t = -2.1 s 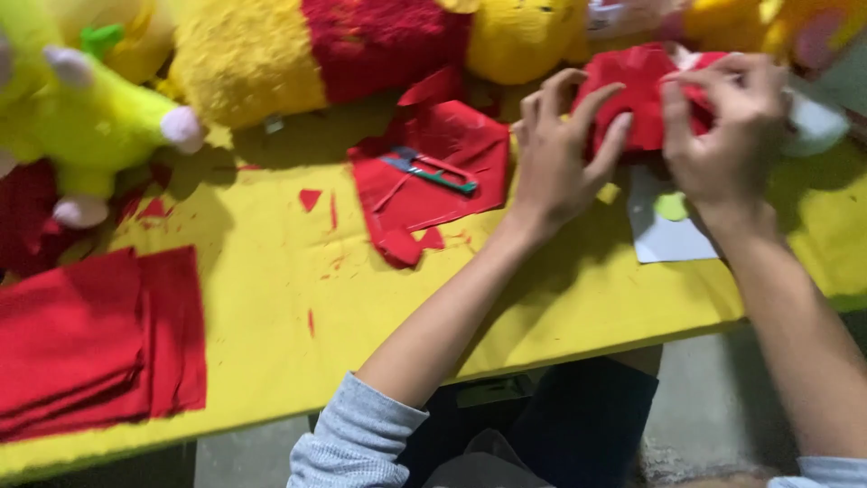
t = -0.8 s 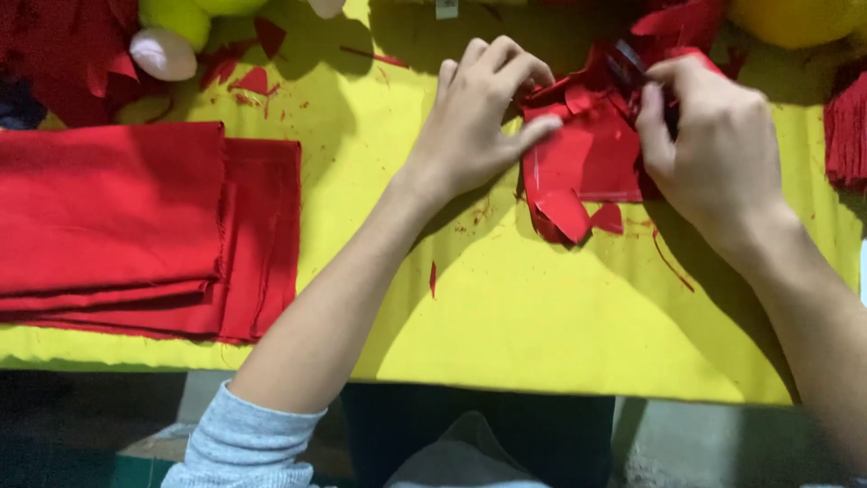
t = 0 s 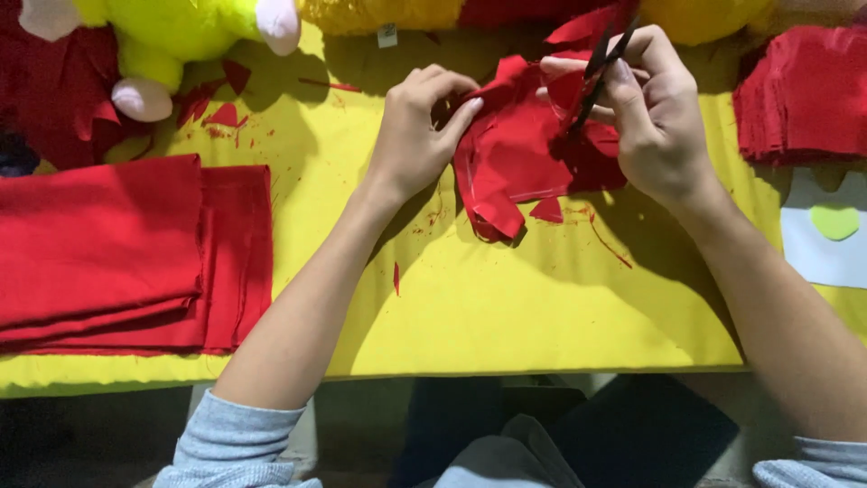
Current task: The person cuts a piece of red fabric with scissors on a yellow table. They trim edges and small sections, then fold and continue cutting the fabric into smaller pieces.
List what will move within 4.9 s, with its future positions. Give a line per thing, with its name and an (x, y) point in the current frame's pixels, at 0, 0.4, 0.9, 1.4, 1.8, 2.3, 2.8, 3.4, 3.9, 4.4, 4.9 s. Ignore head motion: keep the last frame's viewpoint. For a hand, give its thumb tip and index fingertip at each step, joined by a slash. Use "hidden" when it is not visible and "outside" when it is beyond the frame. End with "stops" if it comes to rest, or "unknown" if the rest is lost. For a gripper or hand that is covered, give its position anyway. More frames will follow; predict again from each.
red fabric with chalk outlines: (522, 146) (515, 135) (517, 139) (500, 107) (515, 133) (520, 106) (499, 123) (527, 108) (540, 135) (530, 84) (505, 161)
small thread snip scissors: (599, 79) (567, 86) (534, 103) (648, 54) (643, 88) (677, 84) (673, 84) (691, 77) (716, 88) (715, 66) (693, 102)
left hand: (480, 101)/(479, 95) (491, 117)/(481, 80) (519, 114)/(525, 100) (424, 63)/(425, 57) (470, 90)/(465, 49) (426, 52)/(431, 38) (413, 45)/(416, 39) (484, 89)/(478, 91) (484, 101)/(497, 97) (439, 71)/(469, 37) (428, 116)/(469, 89)
right hand: (610, 59)/(607, 73) (580, 76)/(585, 68) (547, 96)/(537, 88) (656, 25)/(650, 30) (584, 82)/(594, 85) (628, 33)/(625, 67) (582, 73)/(591, 64) (610, 59)/(642, 77) (644, 38)/(605, 46) (614, 59)/(600, 35) (597, 124)/(563, 110)

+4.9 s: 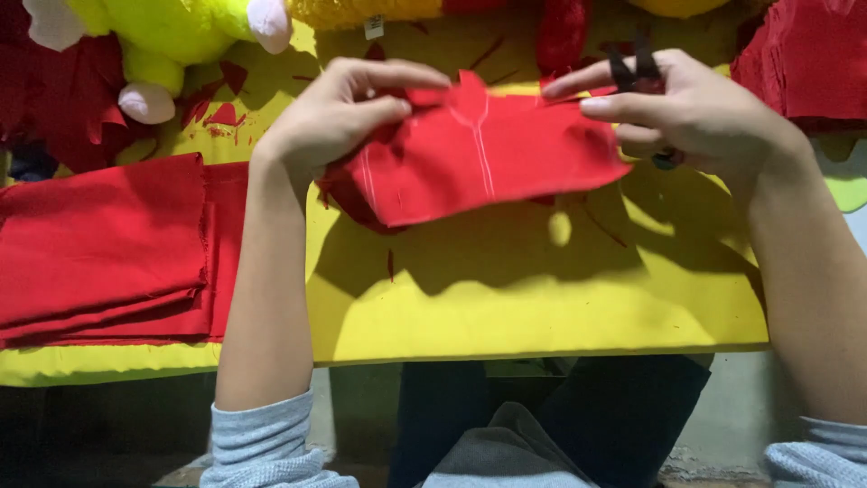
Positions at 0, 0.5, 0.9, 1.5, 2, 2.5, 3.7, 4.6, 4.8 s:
red fabric with chalk outlines: (467, 152) (476, 140) (458, 142) (463, 155) (454, 149) (459, 185) (491, 117) (514, 162) (508, 167)
small thread snip scissors: (642, 84) (664, 53) (636, 76) (644, 67) (596, 111) (620, 101) (613, 112) (623, 103) (604, 111)
left hand: (410, 113)/(449, 84) (438, 136)/(418, 91) (393, 122)/(387, 59) (541, 65)/(520, 63) (477, 66)/(462, 37) (521, 134)/(531, 75) (521, 124)/(488, 36) (498, 124)/(497, 73) (519, 115)/(497, 75)
right hand: (577, 112)/(546, 100) (605, 48)/(593, 69) (577, 87)/(561, 78) (574, 92)/(582, 56) (545, 153)/(534, 115) (557, 123)/(562, 122) (550, 124)/(560, 131) (566, 115)/(578, 105) (544, 128)/(537, 123)

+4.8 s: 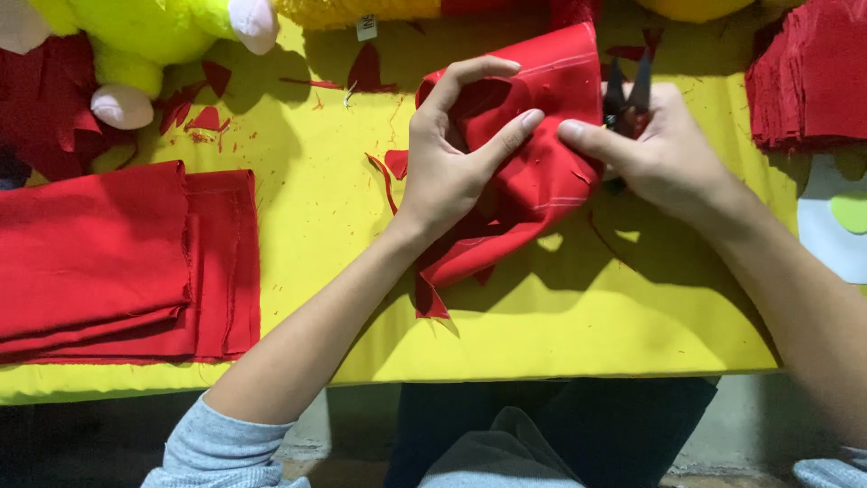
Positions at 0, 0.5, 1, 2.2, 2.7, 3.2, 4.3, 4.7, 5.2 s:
red fabric with chalk outlines: (522, 169) (525, 178) (506, 185) (506, 179) (508, 190) (506, 196) (510, 189) stops
small thread snip scissors: (625, 111) (627, 111) (605, 130) (591, 130) (591, 138) (592, 142) (584, 147) stops
left hand: (537, 115)/(514, 72) (534, 139)/(526, 76) (543, 117)/(512, 85) (533, 141)/(515, 91) (538, 149)/(520, 96) stops
right hand: (561, 128)/(552, 123) (572, 111)/(592, 133) (550, 132)/(562, 134) (604, 135)/(623, 180) (596, 156)/(602, 181) (599, 156)/(601, 175) (591, 160)/(596, 182) (591, 157)/(593, 177) (586, 156)/(603, 183)

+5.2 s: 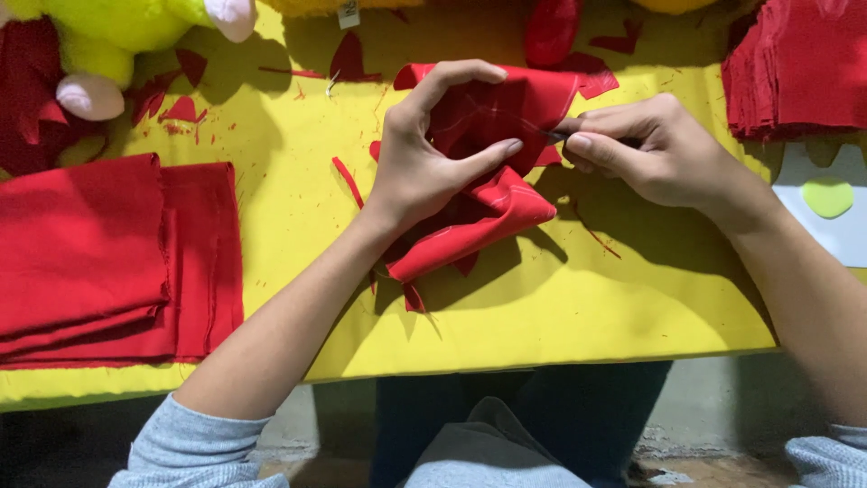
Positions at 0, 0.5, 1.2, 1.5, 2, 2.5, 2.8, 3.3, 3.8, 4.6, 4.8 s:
red fabric with chalk outlines: (494, 179) (494, 184) (490, 189) (490, 186) (494, 188) stops
small thread snip scissors: (562, 136) (559, 138) (556, 141) (556, 141) (552, 142) (551, 143) (549, 146) stops
left hand: (520, 141)/(499, 75) (522, 142)/(500, 78) (523, 143)/(504, 82) (522, 146)/(503, 81) (525, 147)/(505, 83) (526, 151)/(507, 84) (527, 159)/(511, 87) (527, 161)/(515, 94) stops
right hand: (568, 144)/(586, 172) (567, 145)/(581, 176) (562, 148)/(584, 176) (564, 155)/(564, 165) (559, 148)/(589, 176) (558, 149)/(598, 176) (554, 157)/(587, 186) (555, 159)/(601, 185) (558, 160)/(581, 187) (552, 161)/(561, 180) (553, 157)/(579, 185)

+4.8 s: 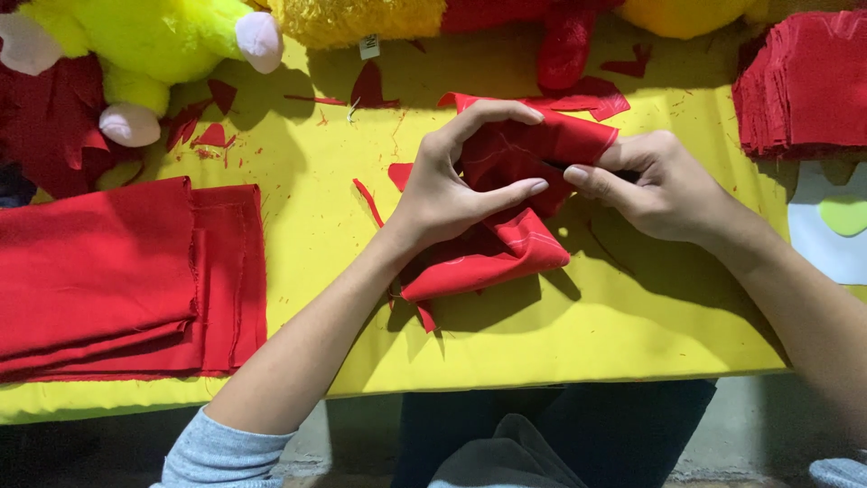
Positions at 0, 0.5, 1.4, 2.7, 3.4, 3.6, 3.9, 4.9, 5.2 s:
red fabric with chalk outlines: (508, 214) (508, 218) (517, 223) (514, 230) (517, 230) (517, 229) (518, 228) (508, 197) (508, 201)
small thread snip scissors: (561, 168) (556, 167) (551, 169) (547, 170) (551, 171) (550, 169) (553, 166) (585, 155) (567, 151)
left hand: (544, 181)/(535, 119) (546, 183)/(536, 118) (549, 189)/(544, 122) (552, 200)/(548, 130) (556, 208)/(556, 131) (554, 206)/(556, 132) (556, 196)/(550, 106) (513, 140)/(495, 87) (518, 147)/(499, 88)
right hand: (569, 177)/(595, 204) (565, 179)/(579, 199) (558, 177)/(564, 191) (556, 179)/(554, 188) (559, 180)/(559, 187) (558, 181)/(558, 192) (561, 179)/(553, 183) (594, 168)/(578, 134) (573, 159)/(565, 139)

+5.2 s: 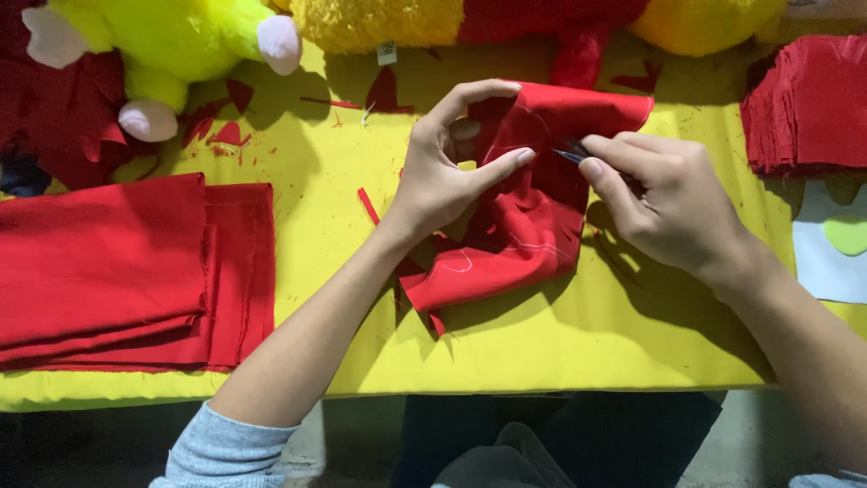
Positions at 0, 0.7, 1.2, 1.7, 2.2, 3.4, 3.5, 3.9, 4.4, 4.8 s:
small thread snip scissors: (580, 157) (569, 158) (564, 163) (574, 163) (569, 152) (573, 158) (574, 152) (569, 158) stops
left hand: (534, 151)/(517, 92) (540, 165)/(531, 101) (540, 172)/(540, 112) (539, 174)/(539, 109) (529, 154)/(527, 99) (541, 160)/(538, 110) (542, 162)/(535, 106) (542, 168)/(535, 107) stops
right hand: (587, 165)/(578, 145) (573, 165)/(609, 198) (568, 174)/(598, 205) (578, 169)/(617, 202) (573, 150)/(583, 194) (582, 166)/(598, 197) (585, 162)/(597, 194) (577, 163)/(602, 194) (572, 170)/(593, 196) (574, 169)/(594, 196)

